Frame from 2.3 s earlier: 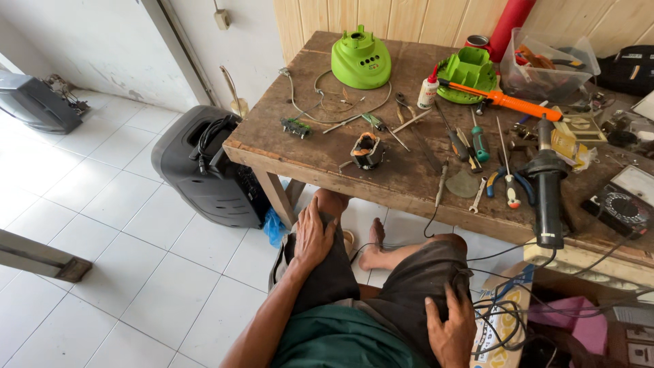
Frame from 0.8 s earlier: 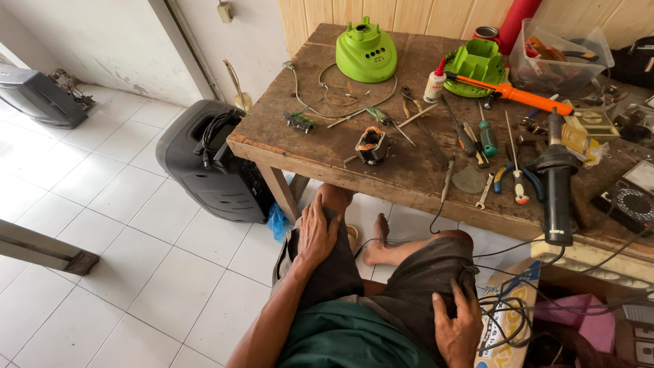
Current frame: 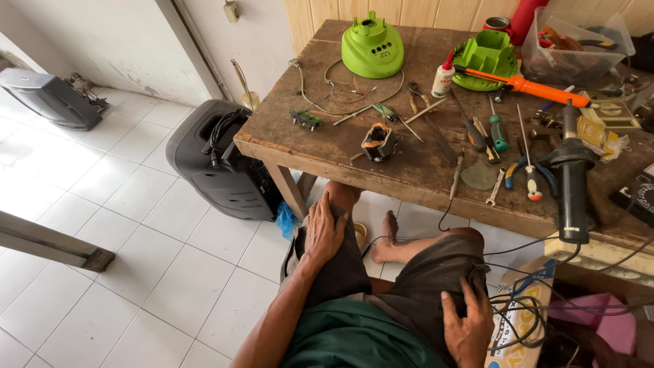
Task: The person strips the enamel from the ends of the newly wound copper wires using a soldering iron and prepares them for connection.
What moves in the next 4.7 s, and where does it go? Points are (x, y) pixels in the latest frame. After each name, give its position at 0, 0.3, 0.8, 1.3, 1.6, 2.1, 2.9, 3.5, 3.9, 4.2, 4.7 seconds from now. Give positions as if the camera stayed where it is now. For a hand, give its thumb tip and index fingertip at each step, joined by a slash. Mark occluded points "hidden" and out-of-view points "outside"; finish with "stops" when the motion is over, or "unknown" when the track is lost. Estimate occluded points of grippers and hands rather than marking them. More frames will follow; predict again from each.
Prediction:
left hand: (346, 215)/(326, 190) (346, 215)/(327, 190) (345, 215)/(327, 190) (346, 215)/(327, 191) (347, 216)/(329, 190) (347, 216)/(329, 190) (347, 216)/(330, 189) (346, 217)/(329, 189) (347, 217)/(330, 189) (346, 217)/(329, 189) (355, 202)/(342, 176)

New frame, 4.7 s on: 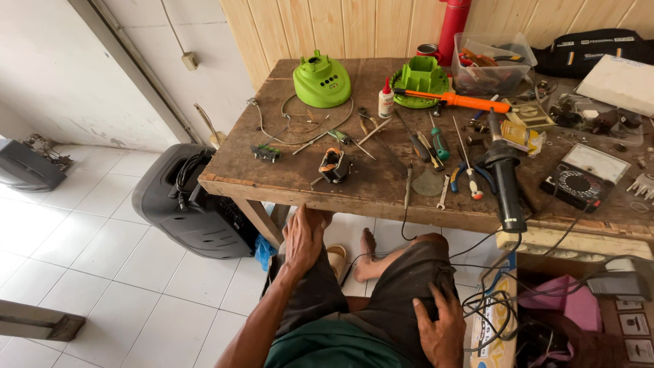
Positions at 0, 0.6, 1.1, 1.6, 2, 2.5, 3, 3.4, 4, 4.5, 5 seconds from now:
left hand: (320, 225)/(306, 202) (348, 190)/(331, 158) (346, 197)/(330, 164) stops

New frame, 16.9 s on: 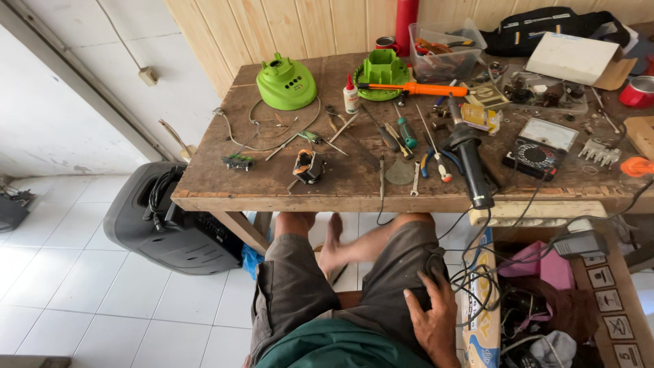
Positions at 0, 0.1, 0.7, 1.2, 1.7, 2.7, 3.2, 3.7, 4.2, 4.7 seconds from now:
motor stator with copper windings: (309, 167) (309, 167) (309, 167) (300, 164) (330, 240) (310, 257) (301, 165) (298, 163) stops
right hand: (408, 291)/(418, 272) (408, 292)/(417, 272) (401, 291)/(413, 268) (403, 294)/(414, 271) (361, 268)/(362, 260) (345, 275)/(346, 272) (334, 288)/(334, 285) (343, 286)/(340, 286) (329, 268)/(335, 248) (311, 280)/(321, 263)

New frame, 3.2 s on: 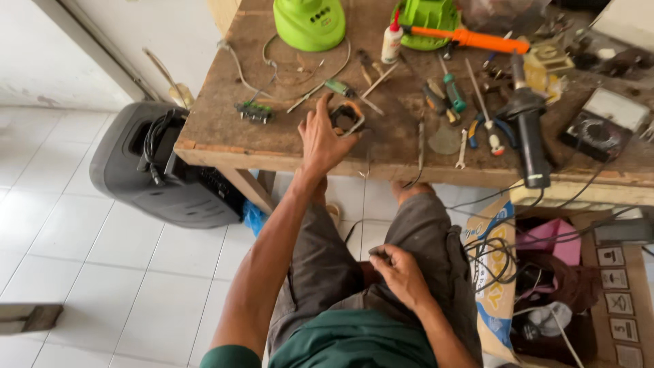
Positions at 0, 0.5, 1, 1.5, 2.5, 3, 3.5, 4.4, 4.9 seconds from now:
left hand: (360, 139)/(330, 95) (355, 131)/(310, 93) (385, 219)/(364, 207) (388, 240)/(381, 229) stops
right hand: (371, 257)/(369, 252) (380, 255)/(376, 253) (375, 238)/(374, 215) (354, 250)/(355, 229) (353, 254)/(355, 230) stops

